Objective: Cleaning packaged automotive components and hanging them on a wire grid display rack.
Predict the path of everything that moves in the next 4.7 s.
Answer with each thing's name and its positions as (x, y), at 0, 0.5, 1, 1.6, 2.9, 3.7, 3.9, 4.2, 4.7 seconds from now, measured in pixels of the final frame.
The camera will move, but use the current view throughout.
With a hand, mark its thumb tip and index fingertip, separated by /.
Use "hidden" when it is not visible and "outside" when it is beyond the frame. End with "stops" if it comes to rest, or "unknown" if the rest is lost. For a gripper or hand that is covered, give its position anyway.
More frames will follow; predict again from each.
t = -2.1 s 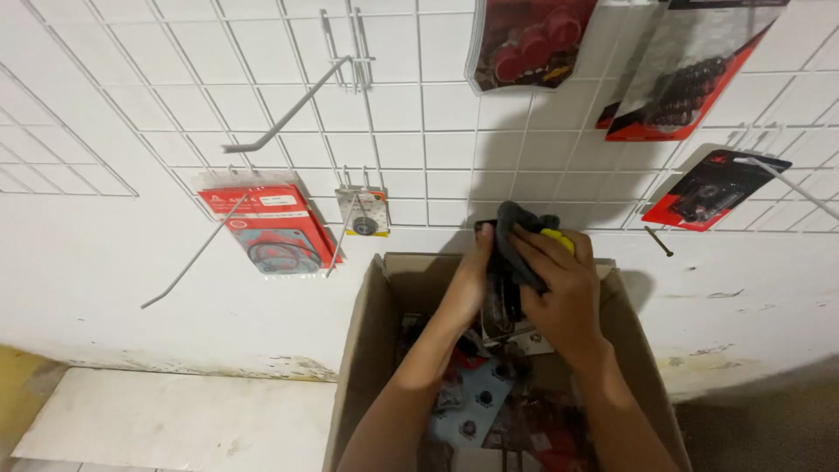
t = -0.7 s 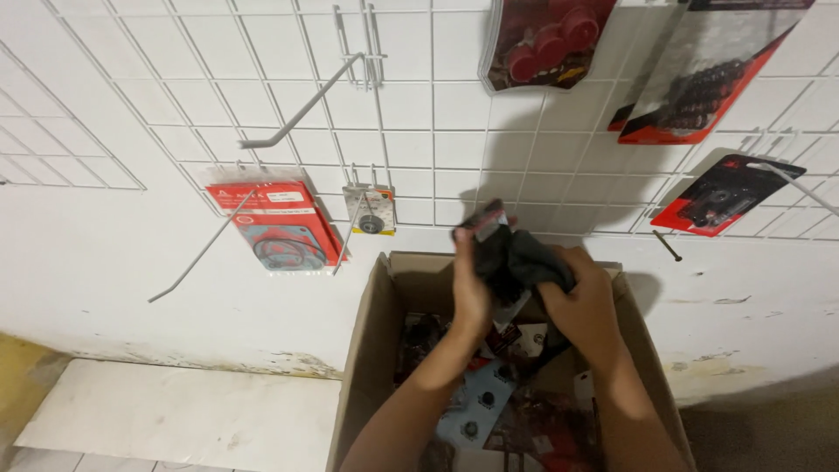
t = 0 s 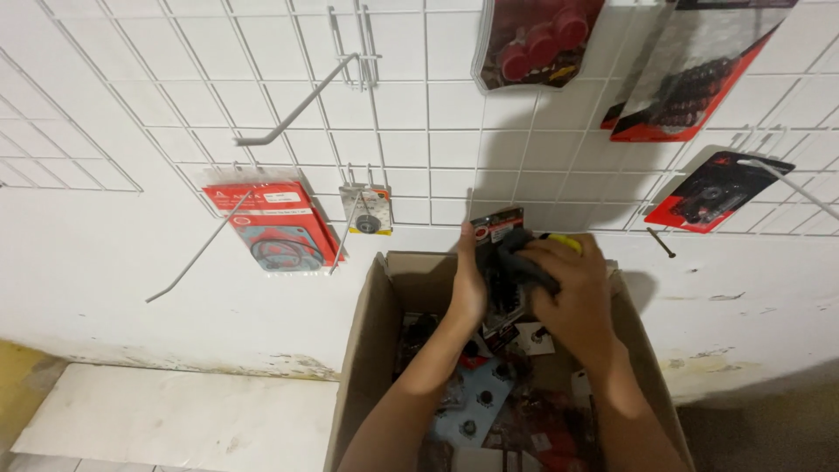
black blister pack with white back: (503, 270) (458, 251) (456, 253) (507, 258) (517, 279) (517, 280) (520, 288) (515, 283) (506, 267)
dark grey and yellow cloth: (524, 262) (497, 285) (525, 275) (538, 269) (520, 273) (555, 250) (515, 270) (511, 273) (503, 278)
left hand: (460, 222)/(470, 223) (401, 208)/(462, 198) (397, 230)/(454, 209) (466, 229)/(478, 216) (483, 226)/(487, 231) (486, 226)/(499, 230) (514, 222)/(530, 234) (491, 220)/(526, 232) (473, 222)/(526, 243)
right hand: (541, 286)/(516, 258) (508, 334)/(489, 319) (530, 303)/(513, 288) (547, 280)/(526, 259) (517, 299)/(507, 273) (548, 265)/(553, 246) (505, 289)/(508, 266) (508, 294)/(507, 267) (505, 313)/(494, 294)

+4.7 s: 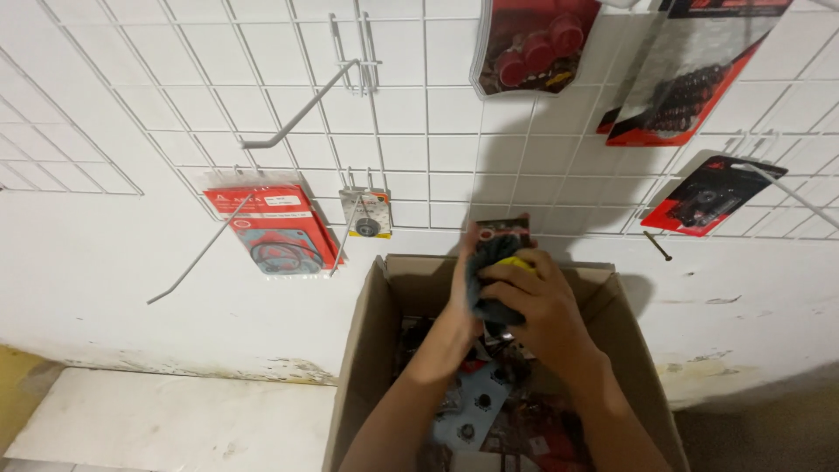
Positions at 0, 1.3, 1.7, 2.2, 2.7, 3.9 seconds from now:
black blister pack with white back: (499, 269) (508, 287) (512, 292) (515, 284) (500, 268) (467, 247)
dark grey and yellow cloth: (496, 279) (512, 282) (513, 279) (544, 257) (571, 265) (488, 280)
left hand: (467, 224)/(519, 245) (472, 230)/(512, 242) (484, 226)/(525, 243) (486, 222)/(500, 238) (497, 223)/(506, 213) (433, 248)/(449, 236)
right hand: (498, 314)/(487, 295) (517, 301)/(503, 277) (511, 300)/(504, 273) (541, 281)/(543, 254) (582, 250)/(579, 240) (490, 305)/(481, 281)

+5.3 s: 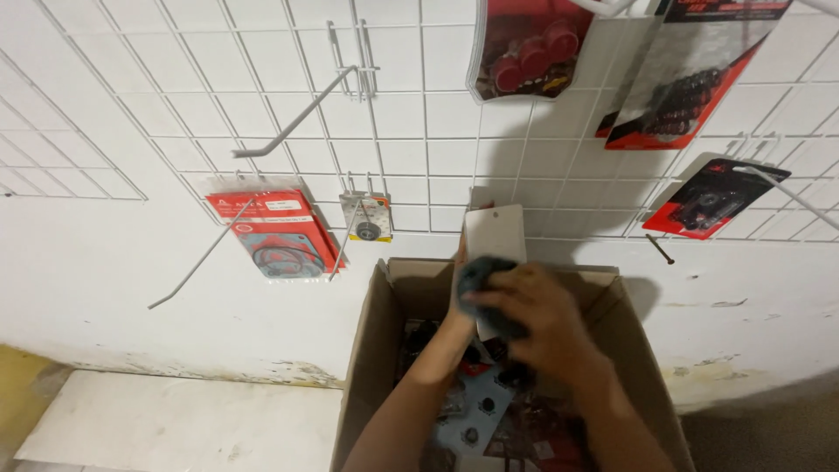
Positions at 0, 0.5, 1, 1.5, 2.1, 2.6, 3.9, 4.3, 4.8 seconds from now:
black blister pack with white back: (496, 266) (511, 288) (520, 307) (502, 282) (491, 262) (468, 261) (430, 265) (453, 262) (500, 276)
dark grey and yellow cloth: (489, 292) (562, 249) (528, 265) (552, 253) (487, 288) (517, 273) (508, 294) (540, 276) (548, 278)
left hand: (467, 238)/(491, 217) (489, 249)/(525, 272) (509, 265)/(518, 259) (479, 236)/(515, 238) (453, 239)/(498, 240) (414, 235)/(450, 235) (442, 242)/(481, 256) (456, 242)/(495, 258) (480, 247)/(516, 270)
right hand: (503, 331)/(474, 296) (568, 271)/(550, 244) (534, 297)/(503, 267) (557, 280)/(539, 252) (498, 331)/(466, 295) (509, 295)/(499, 277) (513, 321)/(500, 287) (545, 302)/(534, 268) (560, 312)/(541, 283)

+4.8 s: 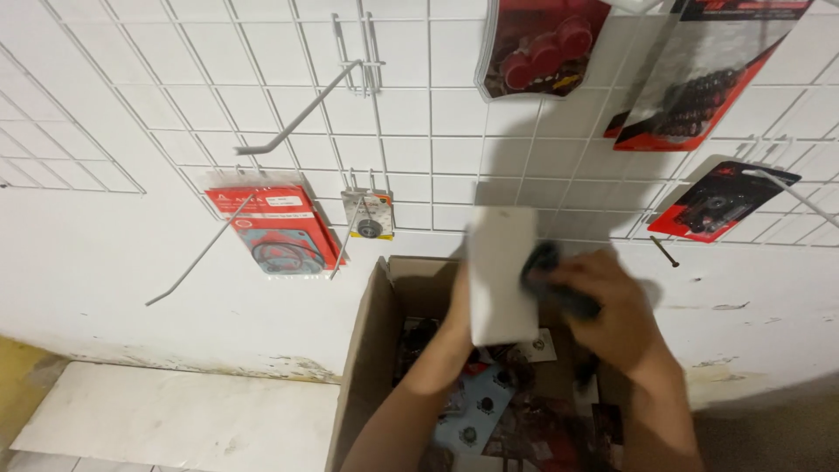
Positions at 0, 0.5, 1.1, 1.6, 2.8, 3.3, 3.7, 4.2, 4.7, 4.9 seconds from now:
black blister pack with white back: (503, 275) (503, 274) (518, 288) (511, 304) (485, 264) (516, 291) (510, 303) (470, 260) (465, 259) (455, 253)
dark grey and yellow cloth: (553, 278) (546, 285) (559, 248) (528, 258) (511, 275) (538, 254) (520, 261) (498, 278) (515, 275) (491, 288)
left hand: (483, 245)/(520, 269) (498, 244)/(532, 273) (514, 242)/(522, 266) (511, 268)/(524, 265) (455, 237)/(482, 244) (495, 246)/(511, 285) (496, 259)/(505, 265) (446, 231)/(476, 234) (431, 236)/(457, 228) (432, 238)/(438, 218)
right hand: (564, 313)/(546, 283) (554, 314)/(535, 286) (566, 273)/(543, 236) (534, 290)/(503, 260) (525, 322)/(491, 282) (544, 285)/(511, 246) (532, 297)/(492, 257) (506, 322)/(481, 284) (524, 309)/(498, 280) (491, 331)/(475, 301)

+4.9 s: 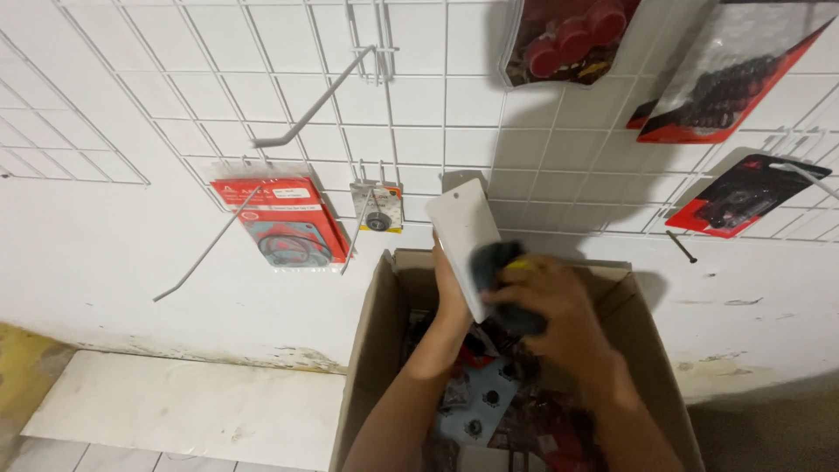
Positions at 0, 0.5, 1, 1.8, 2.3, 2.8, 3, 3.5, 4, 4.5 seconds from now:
black blister pack with white back: (465, 246) (470, 251) (532, 246) (564, 268) (549, 262) (561, 261) (553, 259) (558, 270) (531, 240) (491, 226)
dark grey and yellow cloth: (505, 285) (564, 273) (602, 269) (552, 256) (598, 248) (561, 257) (598, 243) (560, 257) (529, 265) (517, 305)
left hand: (443, 231)/(448, 210) (433, 217)/(473, 211) (554, 278)/(524, 228) (531, 231)/(553, 204) (513, 231)/(536, 207) (512, 239)/(536, 221) (506, 236)/(545, 210) (520, 242)/(553, 233) (472, 226)/(522, 213) (468, 218)/(507, 201)
right hand: (504, 329)/(488, 298) (561, 298)/(545, 263) (546, 274)/(579, 230) (554, 273)/(541, 244) (571, 258)/(579, 239) (548, 267)/(540, 244) (585, 259)/(580, 235) (564, 280)/(543, 254) (541, 311)/(516, 261) (542, 351)/(515, 308)

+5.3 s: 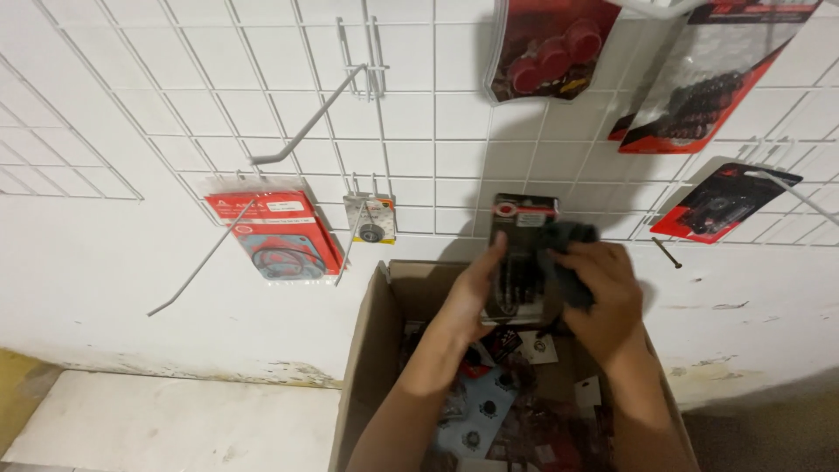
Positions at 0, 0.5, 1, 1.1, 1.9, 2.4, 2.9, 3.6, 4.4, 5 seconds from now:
black blister pack with white back: (520, 258) (525, 260) (544, 271) (536, 268) (540, 277) (531, 281) (457, 235) (515, 260) (504, 247) (515, 257)
dark grey and yellow cloth: (566, 260) (570, 263) (546, 268) (555, 262) (570, 257) (544, 264) (497, 295) (534, 292) (522, 283) (519, 285)
left hand: (508, 213)/(511, 234) (488, 236)/(513, 250) (517, 225)/(536, 244) (510, 242)/(532, 231) (536, 239)/(542, 231) (512, 235)/(519, 243) (413, 228)/(469, 204) (495, 256)/(504, 226) (473, 228)/(496, 221) (473, 229)/(503, 234)
right hand: (568, 294)/(552, 258) (572, 288)/(556, 256) (552, 291)/(533, 263) (560, 293)/(545, 261) (572, 279)/(579, 220) (552, 289)/(535, 242) (515, 336)/(504, 282) (521, 285)/(525, 268) (522, 289)/(518, 269) (531, 310)/(511, 274)

